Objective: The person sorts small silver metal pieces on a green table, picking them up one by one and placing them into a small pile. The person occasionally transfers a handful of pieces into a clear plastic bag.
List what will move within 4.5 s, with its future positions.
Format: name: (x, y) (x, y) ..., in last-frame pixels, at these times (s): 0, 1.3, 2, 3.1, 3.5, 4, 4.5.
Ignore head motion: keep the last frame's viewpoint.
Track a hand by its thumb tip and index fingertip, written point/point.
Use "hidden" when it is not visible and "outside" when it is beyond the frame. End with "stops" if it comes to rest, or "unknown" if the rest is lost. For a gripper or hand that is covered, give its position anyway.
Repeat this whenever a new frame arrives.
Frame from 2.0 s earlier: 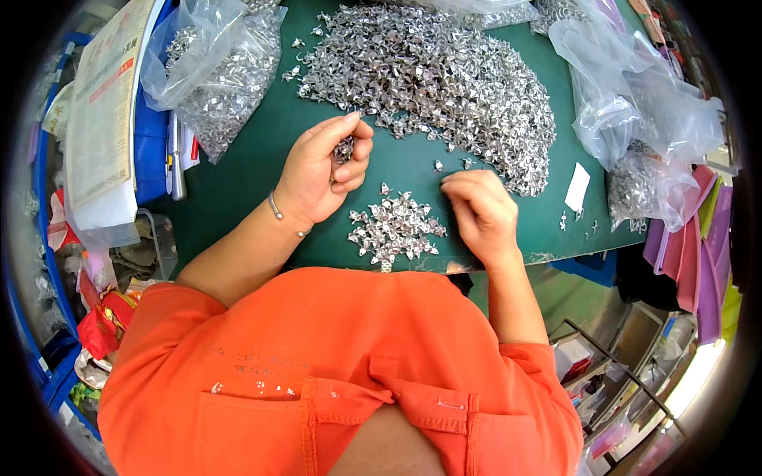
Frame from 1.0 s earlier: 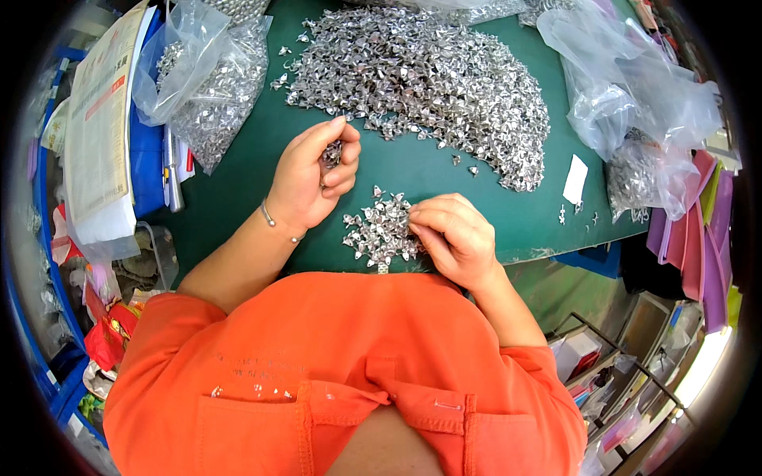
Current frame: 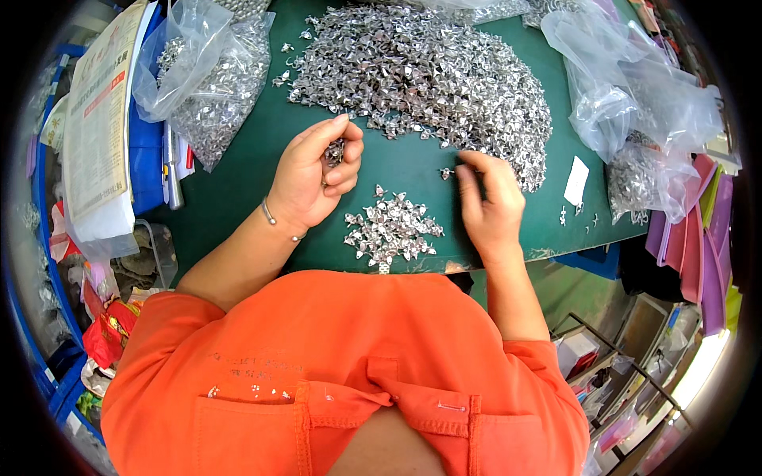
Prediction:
right hand: (464, 173)/(464, 162) (432, 196)/(435, 189) (462, 184)/(467, 173) (460, 175)/(443, 155) (471, 170)/(469, 158) (471, 181)/(471, 174) (478, 196)/(474, 191)

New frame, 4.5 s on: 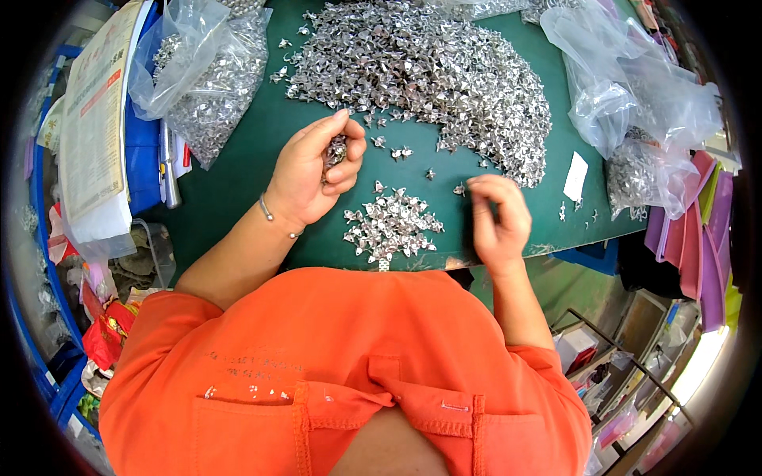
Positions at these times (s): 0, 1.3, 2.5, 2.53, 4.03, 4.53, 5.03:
handful of silver metal pieces: (336, 150) (334, 141) (338, 145) (339, 145) (345, 151) (332, 132) (329, 129)
left hand: (335, 112)/(357, 131) (333, 103)/(356, 124) (340, 105)/(362, 126) (340, 105)/(362, 126) (346, 107)/(368, 135) (321, 90)/(351, 106) (319, 88)/(349, 103)
right hand: (477, 192)/(474, 187) (478, 185)/(477, 182) (486, 163)/(480, 157) (483, 165)/(478, 159) (460, 175)/(460, 176) (427, 163)/(424, 155) (456, 158)/(453, 155)

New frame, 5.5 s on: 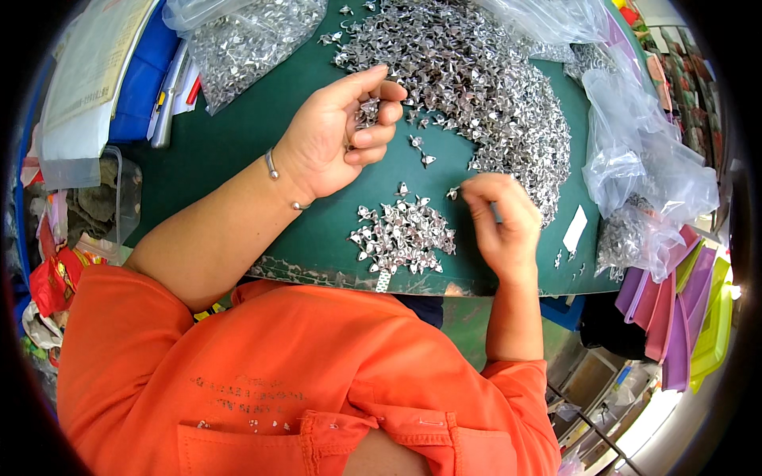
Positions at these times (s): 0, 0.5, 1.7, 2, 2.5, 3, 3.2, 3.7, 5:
handful of silver metal pieces: (367, 113) (370, 114) (362, 112) (364, 111) (344, 89) (344, 89) (344, 89) hidden (346, 89)
small silver metal piece: hidden hidden hidden hidden hidden hidden (431, 159) (422, 179) hidden
left hand: (375, 67)/(402, 92) (373, 66)/(400, 93) (366, 67)/(392, 90) (366, 66)/(394, 90) (343, 50)/(367, 65) stops
right hand: (475, 191)/(474, 190) (436, 178)/(437, 168) (436, 207)/(438, 200) (425, 162)/(422, 155) (429, 161)/(405, 136) (437, 154)/(431, 144) (460, 149)/(460, 139) (435, 181)/(439, 171) (440, 147)/(428, 128)

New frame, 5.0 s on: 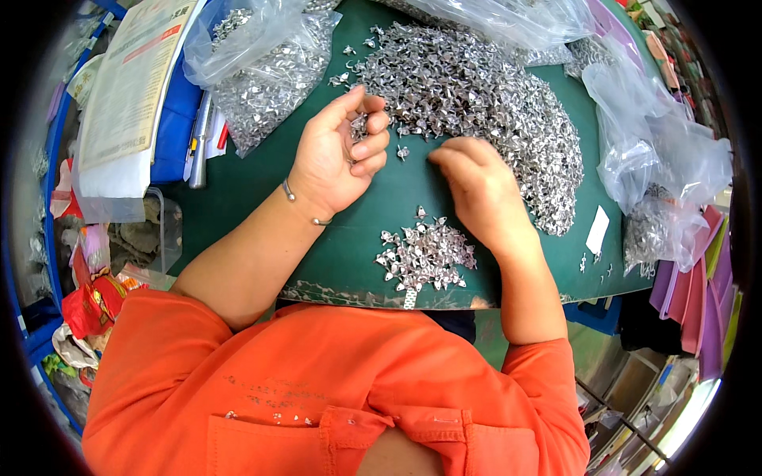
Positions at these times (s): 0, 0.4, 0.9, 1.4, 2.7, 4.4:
handful of silver metal pieces: (358, 126) (359, 124) (359, 124) (358, 124) (384, 154) (355, 124)
left hand: (354, 87)/(377, 100) (352, 87)/(376, 100) (353, 87)/(377, 100) (351, 87)/(375, 100) (393, 106)/(414, 133) (354, 86)/(370, 101)
right hand: (452, 169)/(438, 153) (441, 180)/(435, 169) (435, 208)/(433, 198) (438, 183)/(434, 179) (442, 157)/(447, 147) (457, 161)/(453, 151)

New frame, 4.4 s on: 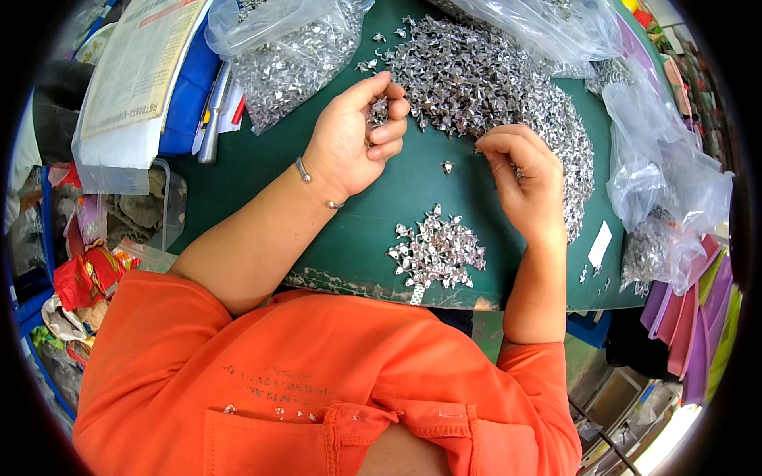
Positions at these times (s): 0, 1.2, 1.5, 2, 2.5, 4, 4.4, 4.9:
handful of silver metal pieces: (377, 112) (381, 115) (387, 124) (408, 157) hidden hidden hidden hidden
small pile of silver metal pieces: (437, 250) (437, 250) (437, 250) (437, 250) (437, 250) (464, 200) (450, 198) (429, 167)
left hand: (381, 73)/(396, 90) (384, 75)/(402, 94) (393, 83)/(413, 105) (422, 114)/(437, 140) outside (428, 145)/(477, 152) (427, 147)/(460, 147) (408, 118)/(437, 111)
right hand: (476, 161)/(474, 150) (462, 191)/(459, 181) (472, 169)/(467, 156) (452, 176)/(457, 164) (531, 171)/(532, 161) (541, 145)/(533, 147) (544, 165)/(522, 160) (437, 238)/(453, 190)

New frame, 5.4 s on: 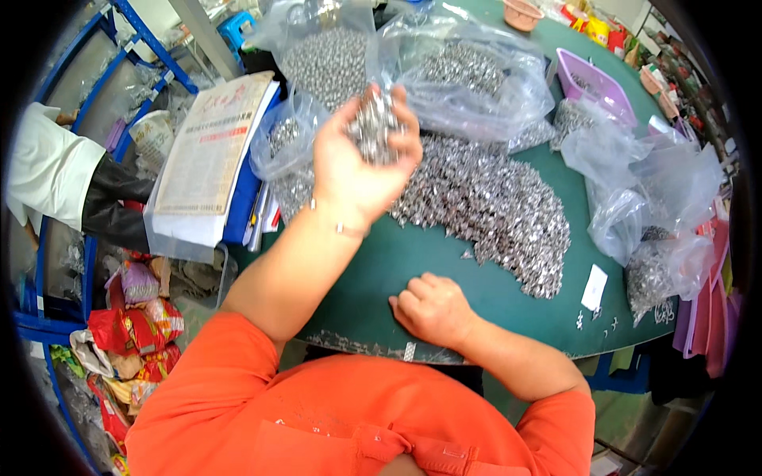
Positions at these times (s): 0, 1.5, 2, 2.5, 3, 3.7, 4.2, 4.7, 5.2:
left hand: (357, 98)/(369, 86) (393, 265)/(391, 232) (405, 269)/(415, 261) (410, 304)/(415, 293) (384, 286)/(392, 284) (412, 314)/(415, 305) (401, 289)/(406, 285) (408, 286)/(416, 277) (410, 292)/(417, 285)
right hand: (394, 303)/(412, 309) (410, 263)/(393, 247) (483, 292)/(477, 279) (435, 300)/(432, 287) (430, 304)/(431, 295) (451, 313)/(453, 303) (446, 309)/(445, 299) (452, 292)/(453, 285) (461, 292)/(462, 283)

